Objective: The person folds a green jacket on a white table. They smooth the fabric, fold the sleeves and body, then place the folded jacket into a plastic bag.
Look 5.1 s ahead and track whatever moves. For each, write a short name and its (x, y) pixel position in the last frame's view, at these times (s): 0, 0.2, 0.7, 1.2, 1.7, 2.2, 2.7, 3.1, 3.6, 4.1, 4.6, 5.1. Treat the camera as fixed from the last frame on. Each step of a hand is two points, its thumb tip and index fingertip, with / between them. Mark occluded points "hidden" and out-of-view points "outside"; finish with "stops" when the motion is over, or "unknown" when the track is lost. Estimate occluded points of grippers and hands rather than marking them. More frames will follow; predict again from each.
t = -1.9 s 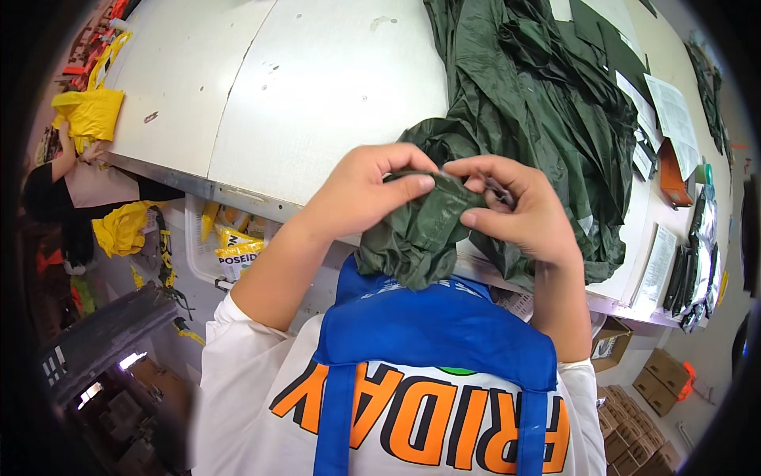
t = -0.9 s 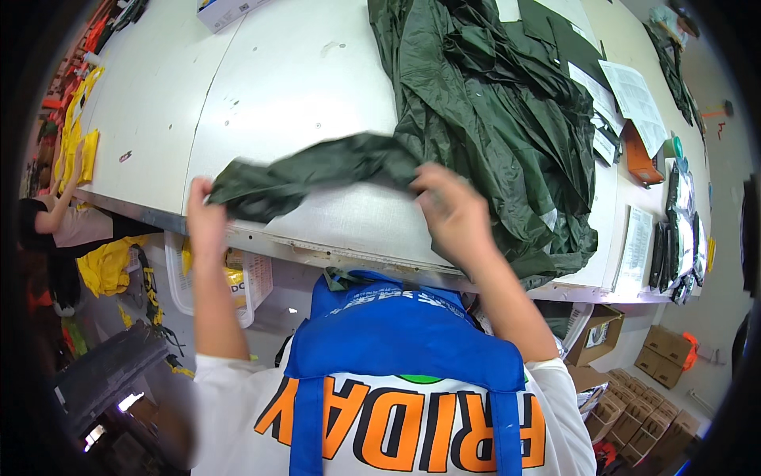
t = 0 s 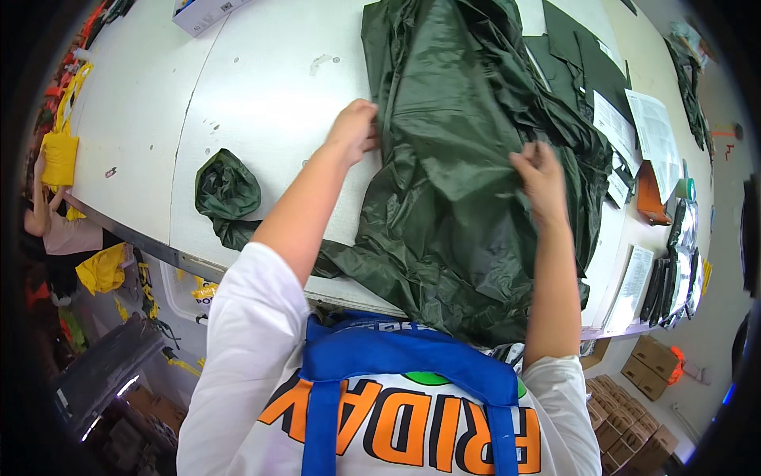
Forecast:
dark green jacket: (464, 167) (441, 161) (441, 182) (436, 191) (425, 200) (434, 187) (441, 195) (467, 198) (413, 210) (403, 225) (403, 231) (415, 234)
small metal thread snips: (531, 152) (522, 156) (500, 166) (545, 251) (520, 261) (555, 151) (562, 211) (532, 300) (464, 167) (463, 208) (493, 260) (492, 327)
left hand: (374, 105)/(379, 111) (301, 140)/(309, 134) (423, 182)/(416, 162) (399, 251)/(400, 256) (373, 268)/(380, 267) (361, 213)/(375, 194) (481, 173)/(463, 159) (488, 124)/(483, 119) (353, 234)/(367, 204) (352, 260)/(373, 230) (339, 277)/(359, 229) (319, 261)/(293, 220)
right hand: (513, 157)/(524, 161) (556, 211)/(565, 212) (510, 176)/(497, 157) (530, 233)/(532, 235) (501, 265)/(499, 255) (552, 154)/(555, 142) (564, 204)/(577, 196) (531, 297)/(526, 283) (489, 160)/(466, 143) (476, 221)/(442, 195) (509, 242)/(506, 238) (491, 305)/(492, 294)

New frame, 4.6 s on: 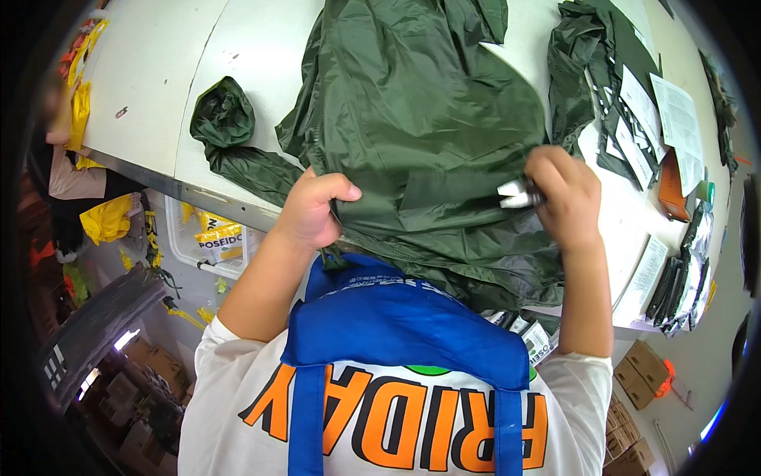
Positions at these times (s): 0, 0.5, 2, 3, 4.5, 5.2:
dark green jacket: (422, 149) (436, 155) (424, 141) (390, 173) (413, 227) (391, 105)
small metal thread snips: (518, 194) (511, 272) (584, 214) (603, 220) (534, 329) (453, 269)
left hand: (347, 193)/(373, 148) (326, 174)/(303, 132) (404, 217)/(411, 158) (392, 208)/(446, 213) (429, 258)/(412, 215) (422, 222)/(415, 191)
right hand: (536, 178)/(534, 170) (512, 247)/(515, 231) (545, 203)/(557, 194) (579, 189)/(576, 173) (494, 338)/(520, 285) (444, 247)/(446, 241)

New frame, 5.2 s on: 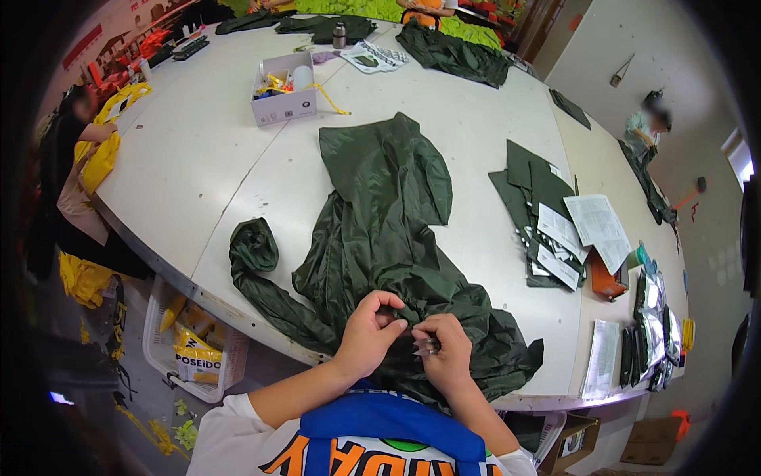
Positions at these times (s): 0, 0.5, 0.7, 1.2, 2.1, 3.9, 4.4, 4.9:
dark green jacket: (386, 256) (385, 258) (389, 281) (397, 296) (395, 300) (395, 288) (398, 278) (379, 275)
small metal thread snips: (426, 346) (414, 349) (439, 330) (440, 342) (434, 341) (471, 343) (441, 343) (456, 316)
left hand: (403, 324)/(398, 305) (398, 333)/(401, 324) (402, 332)/(406, 326) (399, 334)/(405, 309) (403, 335)/(406, 305) (390, 364)/(386, 349) (385, 323)/(385, 301) (391, 331)/(421, 299)
right hand: (418, 335)/(419, 328) (409, 337)/(413, 333) (416, 325)/(420, 326) (437, 353)/(449, 336) (431, 353)/(441, 338) (424, 349)/(435, 342) (428, 328)/(443, 330) (426, 337)/(437, 317)

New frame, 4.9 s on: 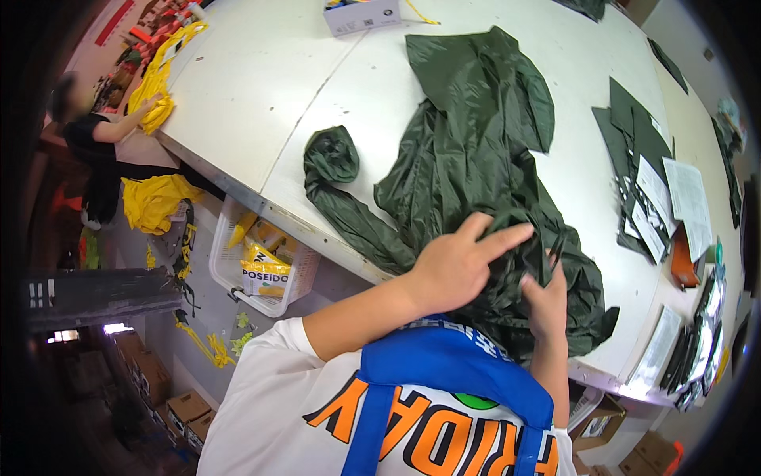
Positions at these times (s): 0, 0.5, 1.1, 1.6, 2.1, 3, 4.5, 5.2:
dark green jacket: (476, 196) (483, 176) (490, 200) (493, 206) (493, 197) (494, 198) (484, 206) (473, 216)
small metal thread snips: (552, 259) (530, 271) hidden hidden (511, 168) (568, 130) (467, 239) (478, 236)
left hand: (482, 265)/(522, 233) (462, 214)/(477, 197) (408, 179)/(393, 165) (436, 180)/(439, 170) (469, 195)/(457, 172) (435, 164)/(427, 154) (425, 198)/(403, 171) (432, 240)/(425, 229)
right hand: (516, 277)/(531, 256) (510, 267)/(527, 265) (610, 214)/(610, 203) (562, 289)/(563, 275) (513, 182)/(495, 163) (572, 144)/(566, 137) (458, 252)/(459, 254) (460, 246)/(458, 244)

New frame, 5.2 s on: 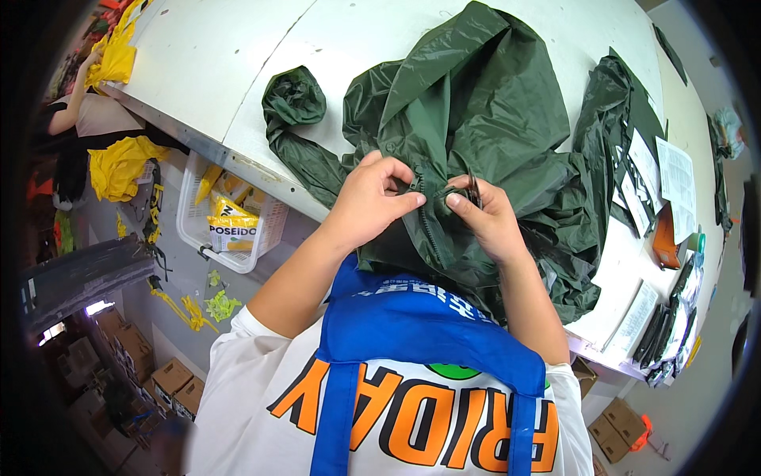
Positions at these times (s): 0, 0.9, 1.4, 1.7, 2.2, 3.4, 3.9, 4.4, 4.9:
dark green jacket: (464, 167) (483, 170) (485, 166) (510, 156) (514, 180) (492, 172) (484, 162) (465, 145) (452, 149)
small metal thread snips: (472, 190) (506, 208) (508, 207) (581, 233) (614, 247) stops
left hand: (416, 191)/(408, 178) (448, 180)/(450, 180) (456, 198)/(465, 197) (482, 236)/(486, 212) (388, 20)/(400, 25) (337, 27)/(340, 5) (289, 52)/(296, 9) (319, 28)/outside (316, 29)/outside
right hand: (447, 199)/(445, 197) (478, 206)/(485, 208) (483, 207)/(493, 216) (509, 191)/(508, 195) (615, 238)/(620, 243) (557, 331)/(560, 323) (636, 260)/(639, 249) (471, 201)/(488, 171) (463, 201)/(474, 186)

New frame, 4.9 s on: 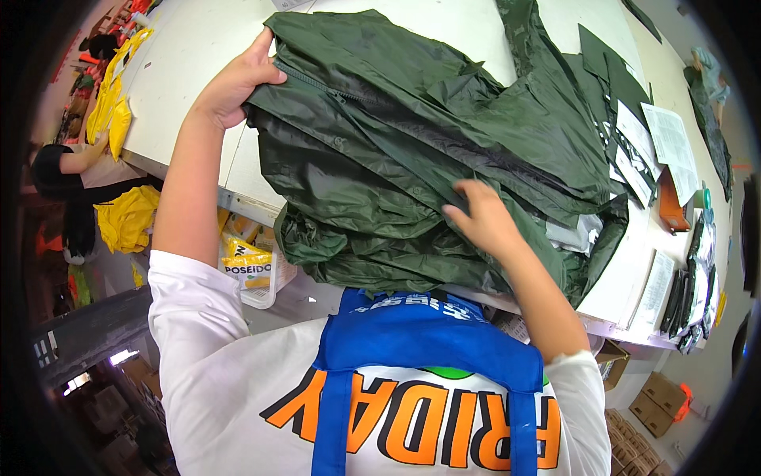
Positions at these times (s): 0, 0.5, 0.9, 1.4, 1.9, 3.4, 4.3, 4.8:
dark green jacket: (434, 161) (408, 157) (402, 163) (416, 166) (420, 140) (448, 183) stops
left hand: (286, 74)/(292, 27) (283, 83)/(277, 35) (283, 98)/(291, 41) (340, 89)/(313, 29) (269, 37)/(252, 5) (486, 237)/(485, 225) (403, 202)/(398, 198) (403, 206)/(396, 199)
right hand: (457, 208)/(465, 191) (468, 238)/(470, 229) (494, 254)/(488, 256) (367, 123)/(376, 145) (591, 249)/(593, 256) (555, 262)/(559, 261) (486, 230)/(486, 224) (488, 234)/(493, 229)

